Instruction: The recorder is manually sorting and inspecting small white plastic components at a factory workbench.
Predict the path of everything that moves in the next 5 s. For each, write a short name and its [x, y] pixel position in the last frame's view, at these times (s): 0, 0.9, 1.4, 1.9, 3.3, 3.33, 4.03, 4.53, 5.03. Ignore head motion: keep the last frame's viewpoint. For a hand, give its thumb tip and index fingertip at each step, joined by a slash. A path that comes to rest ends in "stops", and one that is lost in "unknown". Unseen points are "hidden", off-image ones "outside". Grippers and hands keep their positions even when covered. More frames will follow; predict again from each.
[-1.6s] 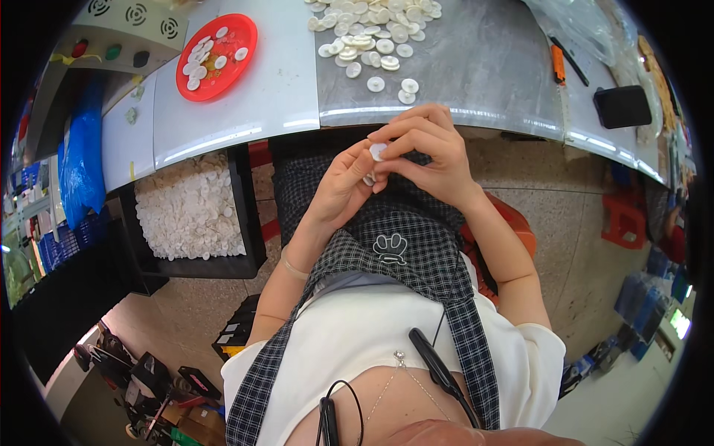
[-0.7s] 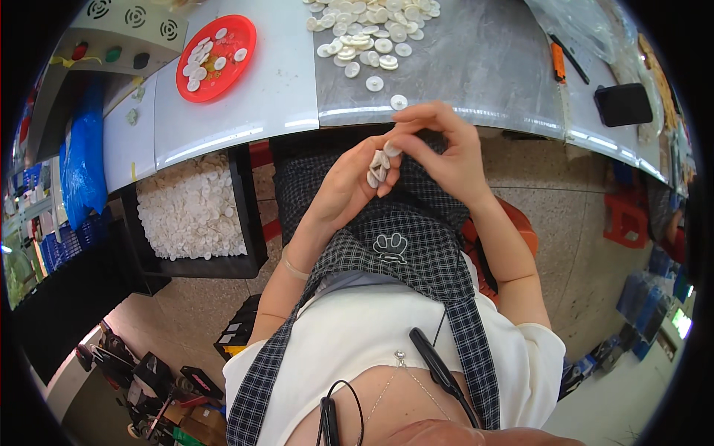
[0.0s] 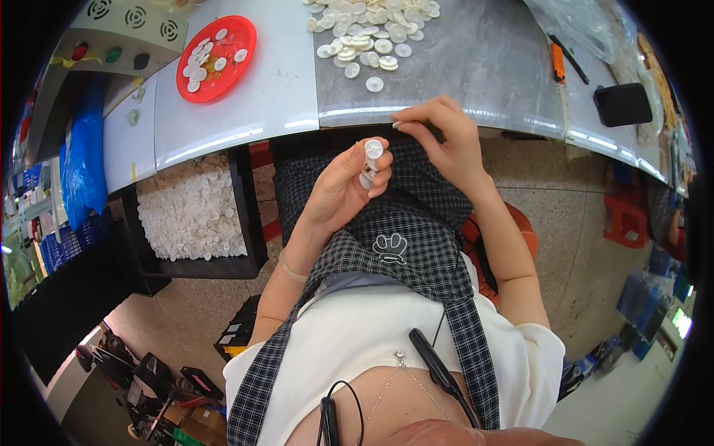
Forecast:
handful of white plastic discs: [370, 165] [367, 162] [373, 162] [366, 158] [372, 175] [372, 175] [363, 183] [361, 169] [370, 170]
white plastic disc: [397, 124] [379, 156] [382, 157] hidden hidden hidden hidden hidden hidden
white plastic disc: [375, 84] [394, 109] [397, 135] [379, 151] hidden hidden hidden hidden hidden
left hand: [354, 142]/[389, 146] [386, 162]/[388, 152] [396, 171]/[389, 151] [387, 164]/[383, 139] [360, 146]/[394, 169] [359, 147]/[393, 169] [368, 198]/[384, 186] [370, 160]/[376, 155] [353, 136]/[394, 150]
right hand: [407, 129]/[404, 119] [397, 129]/[393, 123] [412, 133]/[414, 124] [400, 109]/[401, 95] [380, 145]/[372, 116] [380, 144]/[372, 114] [393, 106]/[385, 91] [402, 100]/[406, 92] [384, 142]/[380, 139]

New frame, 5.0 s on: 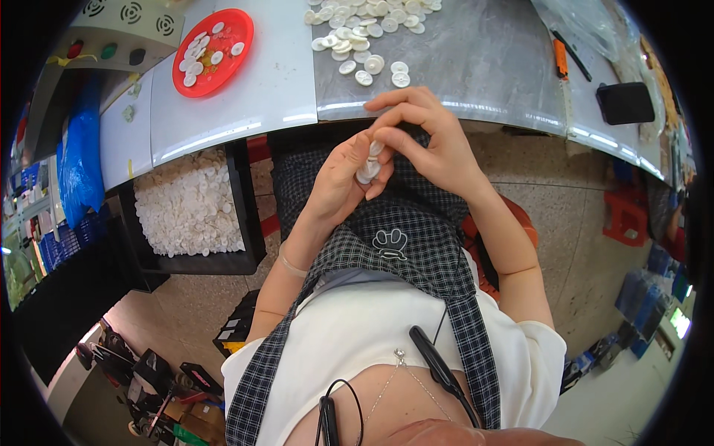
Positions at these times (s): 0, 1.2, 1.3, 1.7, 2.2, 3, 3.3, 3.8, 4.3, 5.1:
handful of white plastic discs: [369, 165] [354, 150] [354, 150] [361, 153] [362, 159] [363, 160] [362, 160] [352, 158] stops
left hand: [353, 130]/[394, 145] [375, 154]/[372, 128] [375, 154]/[371, 128] [373, 144]/[381, 129] [334, 130]/[378, 138] [340, 130]/[387, 137] [343, 135]/[386, 138] [335, 127]/[368, 130] [324, 124]/[368, 132] [322, 129]/[357, 133]
right hand: [384, 136]/[380, 133] [400, 109]/[396, 88] [399, 113]/[395, 92] [392, 133]/[391, 116] [370, 104]/[366, 93] [379, 153]/[372, 105] [389, 93]/[375, 71] [378, 97]/[378, 83] [365, 136]/[361, 111] [394, 90]/[394, 82]

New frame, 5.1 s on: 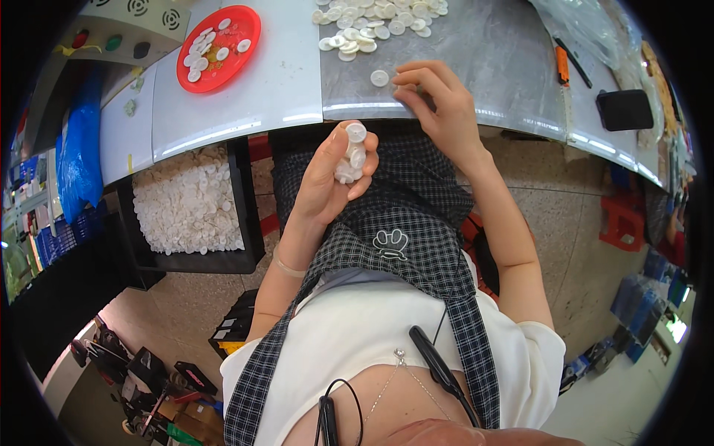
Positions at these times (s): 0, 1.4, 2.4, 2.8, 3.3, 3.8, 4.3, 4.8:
pile of white plastic discs: [375, 17] [375, 17] [375, 17] [375, 17] [375, 17] [375, 17] [367, 10] [386, 26]
handful of white plastic discs: [351, 157] [377, 168] [373, 164] [370, 160] [302, 155] hidden hidden hidden
left hand: [328, 128]/[362, 133] [369, 135]/[400, 151] [360, 129]/[398, 143] [360, 135]/[394, 150] [292, 133]/[314, 140] [199, 183]/[163, 176] outside outside
right hand: [400, 91]/[400, 84] [388, 142]/[387, 113] [399, 145]/[384, 128] [395, 132]/[388, 81] [329, 78]/[316, 50] [337, 68]/[337, 50] outside outside

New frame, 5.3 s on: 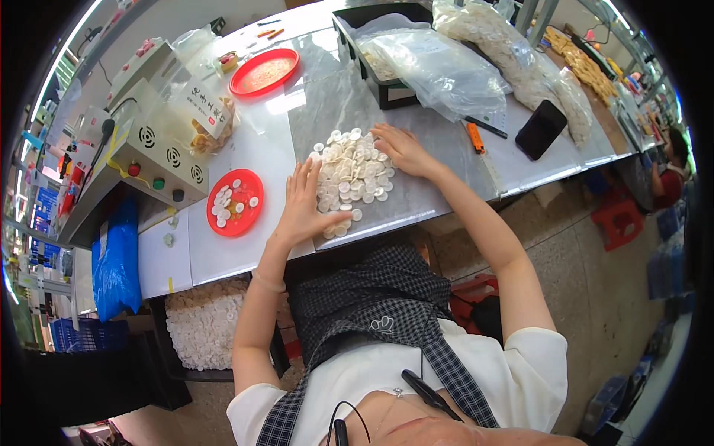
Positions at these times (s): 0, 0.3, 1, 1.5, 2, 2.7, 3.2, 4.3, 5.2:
left hand: [345, 213]/[318, 162] [361, 229]/[319, 174] [378, 265]/[376, 253] [376, 256]/[383, 252] [355, 256]/[358, 236] [356, 259]/[356, 238] [353, 251]/[376, 245] [350, 255]/[375, 250] [342, 254]/[367, 247]
right hand: [378, 144]/[374, 133] [388, 157]/[383, 143] [386, 204]/[388, 196] [370, 218]/[366, 207] [365, 228]/[361, 220] [383, 236]/[378, 230] [371, 244]/[363, 234] [377, 248]/[369, 225] [382, 230]/[378, 223]

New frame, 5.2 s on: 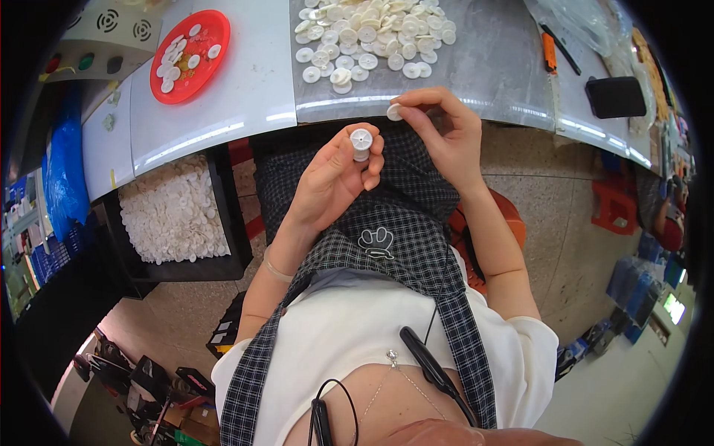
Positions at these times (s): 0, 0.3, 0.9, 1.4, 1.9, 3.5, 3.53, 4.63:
handful of white plastic discs: [360, 144] [361, 144] [369, 155] [368, 159] [347, 148] [338, 160] [338, 160] [358, 158]
left hand: [339, 136]/[378, 131] [339, 136]/[378, 131] [353, 142]/[367, 140] [361, 140]/[385, 128] [329, 128]/[365, 127] [319, 130]/[357, 151] [318, 130]/[355, 150] [345, 127]/[379, 140]
right hand: [405, 112]/[401, 101] [397, 124]/[397, 112] [415, 94]/[410, 78] [402, 117]/[405, 105] [398, 122]/[393, 113] [359, 111]/[356, 99] [357, 112]/[353, 100] [366, 123]/[365, 112]

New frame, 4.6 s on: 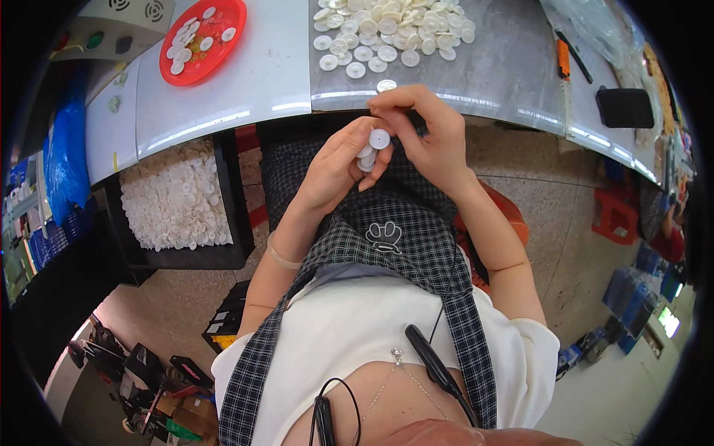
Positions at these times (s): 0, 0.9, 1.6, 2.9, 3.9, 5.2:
handful of white plastic discs: [371, 151] [191, 50] [354, 149] [359, 153] [364, 155] [363, 137]
left hand: [359, 119]/[393, 134] [172, 39]/[195, 31] [341, 115]/[386, 124] [351, 127]/[389, 134] [361, 117]/[388, 142] [382, 143]/[386, 123]
right hand: [381, 116]/[381, 104] [388, 119]/[392, 102] [364, 136]/[373, 89] [388, 93]/[381, 72] [395, 118]/[394, 92] [413, 98]/[408, 83]

